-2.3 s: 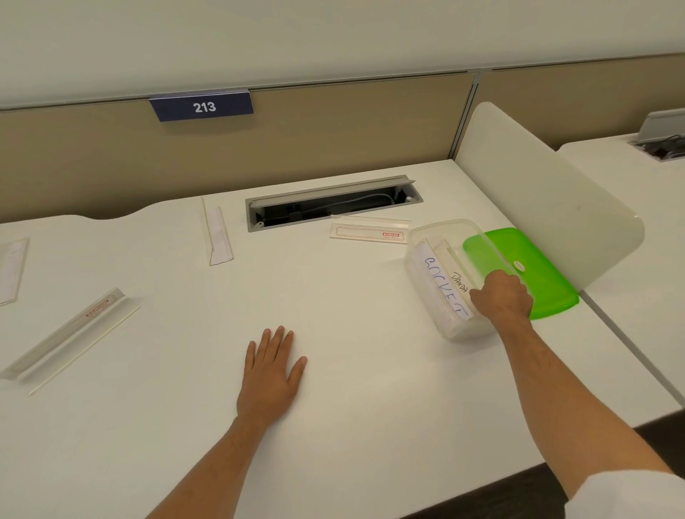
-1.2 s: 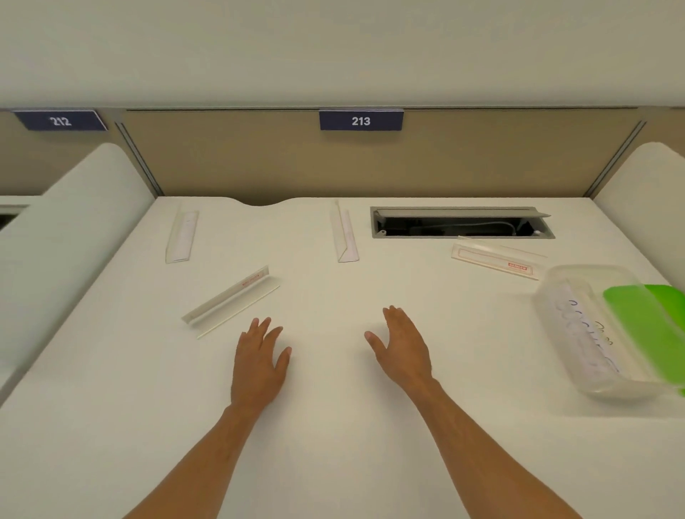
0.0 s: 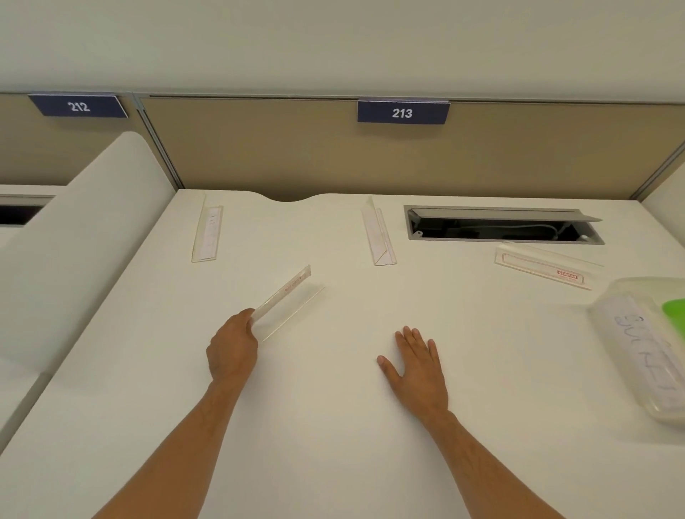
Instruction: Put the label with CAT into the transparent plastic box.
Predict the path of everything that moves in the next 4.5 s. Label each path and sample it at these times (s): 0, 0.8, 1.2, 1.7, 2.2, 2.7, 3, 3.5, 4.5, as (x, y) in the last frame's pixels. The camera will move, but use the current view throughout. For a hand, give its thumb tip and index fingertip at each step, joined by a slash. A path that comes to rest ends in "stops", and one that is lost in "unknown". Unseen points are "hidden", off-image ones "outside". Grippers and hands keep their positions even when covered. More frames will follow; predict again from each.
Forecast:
CAT label holder: (277, 304) (388, 325) (416, 323) (424, 326) (433, 331) (448, 376) (447, 392) (459, 379) (461, 376)
left hand: (242, 320)/(249, 312) (363, 350)/(377, 344) (402, 340)/(423, 349) (404, 328)/(392, 323) (427, 342)/(424, 322) (432, 366)/(444, 353) (443, 374)/(450, 375) (441, 369)/(437, 371) (432, 355)/(432, 364)
right hand: (383, 356)/(401, 331) (393, 346)/(381, 341) (410, 356)/(414, 332) (436, 368)/(442, 333) (437, 374)/(437, 345) (505, 334)/(500, 318) (497, 349)/(492, 348) (516, 353)/(516, 355) (521, 359)/(525, 339)

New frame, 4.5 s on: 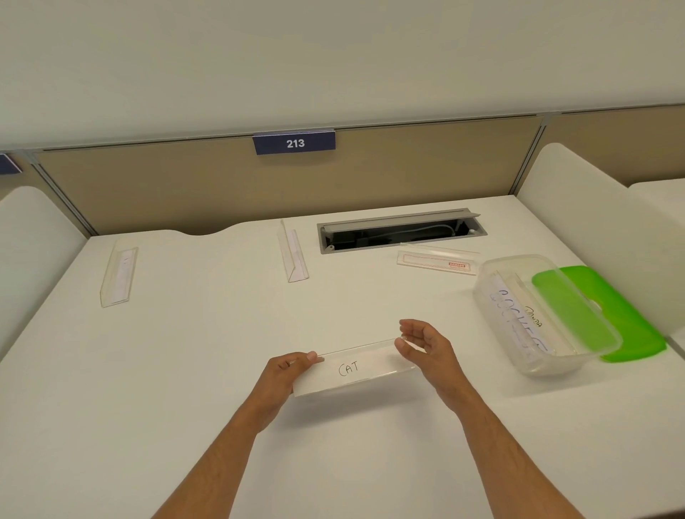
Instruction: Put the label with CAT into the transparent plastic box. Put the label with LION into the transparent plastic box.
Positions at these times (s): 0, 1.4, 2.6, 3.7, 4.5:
CAT label holder: (352, 367) (425, 329) (538, 303) hidden (533, 312)
left hand: (316, 352)/(325, 361) (354, 356)/(355, 351) (378, 372)/(357, 343) (381, 361)/(362, 336) (379, 339)/(363, 318)
right hand: (396, 342)/(400, 324) (462, 342)/(471, 328) (559, 325)/(580, 320) (505, 284)/(509, 277) (430, 265)/(446, 242)

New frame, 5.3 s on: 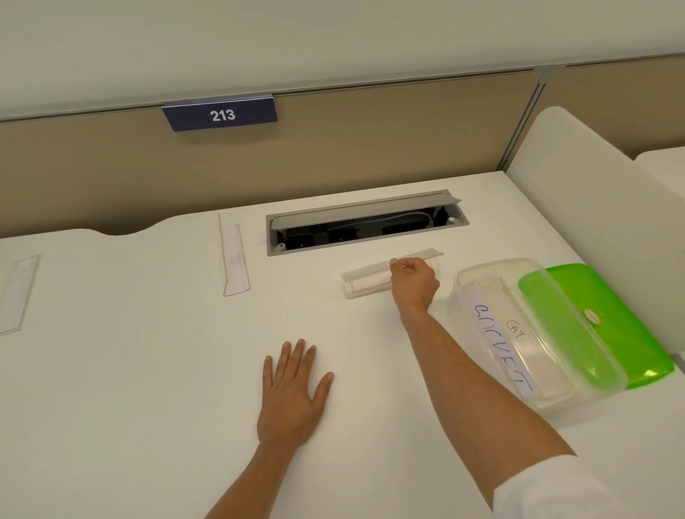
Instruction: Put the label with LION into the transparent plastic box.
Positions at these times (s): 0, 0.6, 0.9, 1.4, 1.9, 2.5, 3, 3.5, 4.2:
LION label holder: (390, 274) (357, 317) (343, 367) (312, 425) (297, 448) (284, 418) (289, 419) (298, 427) (314, 426)
left hand: (326, 374)/(311, 345) (308, 375)/(297, 349) (287, 375)/(281, 347) (260, 385)/(263, 362) (236, 400)/(241, 386) (216, 398)/(218, 385) (220, 403)/(222, 390) (237, 412)/(240, 409) (253, 407)/(255, 407)
right hand: (396, 259)/(397, 262) (372, 312)/(375, 306) (360, 356)/(354, 346) (325, 408)/(312, 399) (312, 413)/(301, 417) (322, 425)/(320, 403) (332, 409)/(325, 406) (341, 412)/(336, 410) (357, 412)/(352, 405)

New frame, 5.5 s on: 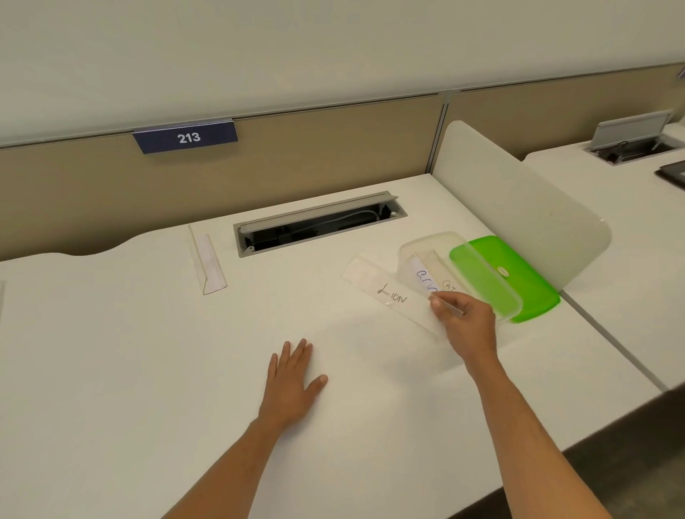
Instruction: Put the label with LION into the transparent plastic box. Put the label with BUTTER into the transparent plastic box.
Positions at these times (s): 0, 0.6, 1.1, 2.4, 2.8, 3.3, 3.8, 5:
LION label holder: (396, 296) (454, 270) (451, 282) stops
BUTTER label holder: (208, 261) (208, 261) (208, 261) (208, 261) (208, 261) (208, 261) (216, 275) (254, 321)
left hand: (321, 370)/(306, 340) (325, 373)/(307, 342) (325, 373)/(308, 342) (257, 373)/(248, 349) (228, 333)/(217, 310) (226, 286)/(211, 271) (199, 300)/(203, 296) (244, 372)/(239, 356)
right hand: (432, 301)/(431, 296) (484, 281)/(490, 278) (474, 295)/(481, 289) (297, 331)/(313, 308) (276, 333)/(294, 308) (277, 333)/(295, 310) (277, 332)/(295, 308) (238, 333)/(246, 328)

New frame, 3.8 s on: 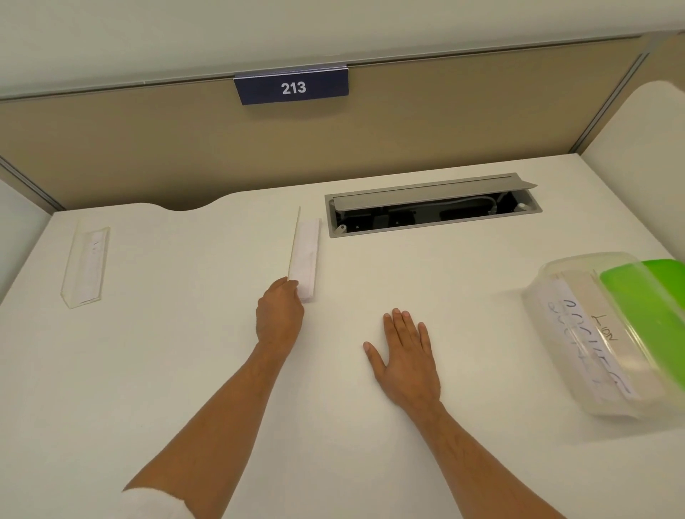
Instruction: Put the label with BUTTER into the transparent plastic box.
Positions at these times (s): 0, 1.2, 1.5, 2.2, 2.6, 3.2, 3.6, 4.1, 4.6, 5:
BUTTER label holder: (304, 256) (349, 333) (360, 345) (365, 387) (385, 393) (394, 408) (398, 413) (404, 410) (447, 413) (513, 383)
left hand: (289, 288)/(291, 281) (338, 397)/(331, 372) (332, 381)/(338, 376) (315, 364)/(318, 361) (331, 392)/(327, 376) (340, 407)/(336, 392) (344, 411)/(338, 391) (344, 401)/(340, 385) (377, 388)/(380, 374) (406, 390)/(397, 368)
right hand: (370, 343)/(391, 314) (340, 358)/(344, 344) (350, 390)/(359, 350) (402, 431)/(394, 388) (424, 414)/(424, 390) (435, 420)/(434, 399) (439, 424)/(437, 401) (447, 455)/(443, 396) (483, 458)/(483, 398) (534, 432)/(557, 381)

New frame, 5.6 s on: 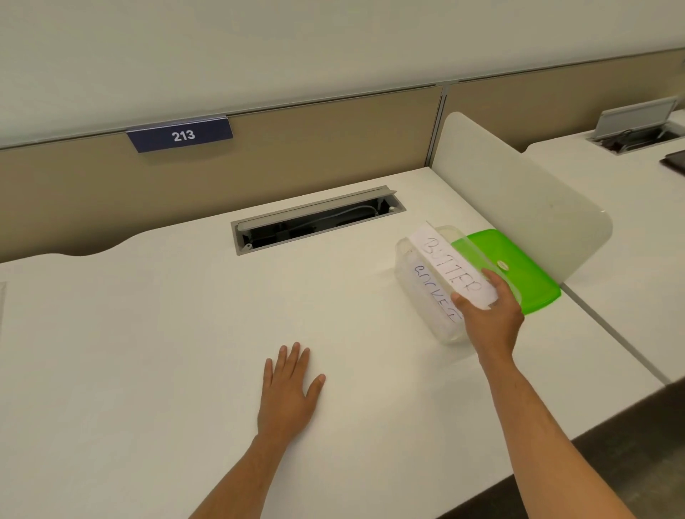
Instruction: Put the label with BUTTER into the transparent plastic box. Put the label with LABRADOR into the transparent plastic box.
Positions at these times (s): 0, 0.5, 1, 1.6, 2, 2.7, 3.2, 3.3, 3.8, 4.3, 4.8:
left hand: (318, 374)/(303, 346) (319, 375)/(304, 347) (319, 376)/(304, 347) (318, 375)/(304, 347) (320, 373)/(304, 346) (243, 371)/(221, 350) (148, 386)/(128, 371) (129, 386)/(109, 371) (49, 356)/(31, 349) outside outside
right hand: (452, 295)/(482, 270) (463, 293)/(486, 267) (461, 300)/(481, 275) (473, 306)/(477, 296) (435, 279)/(445, 265) (287, 315)/(301, 287) (181, 355)/(206, 320) (165, 352)/(190, 319) (134, 346)/(160, 318) (137, 345)/(162, 318) (139, 346)/(162, 317)

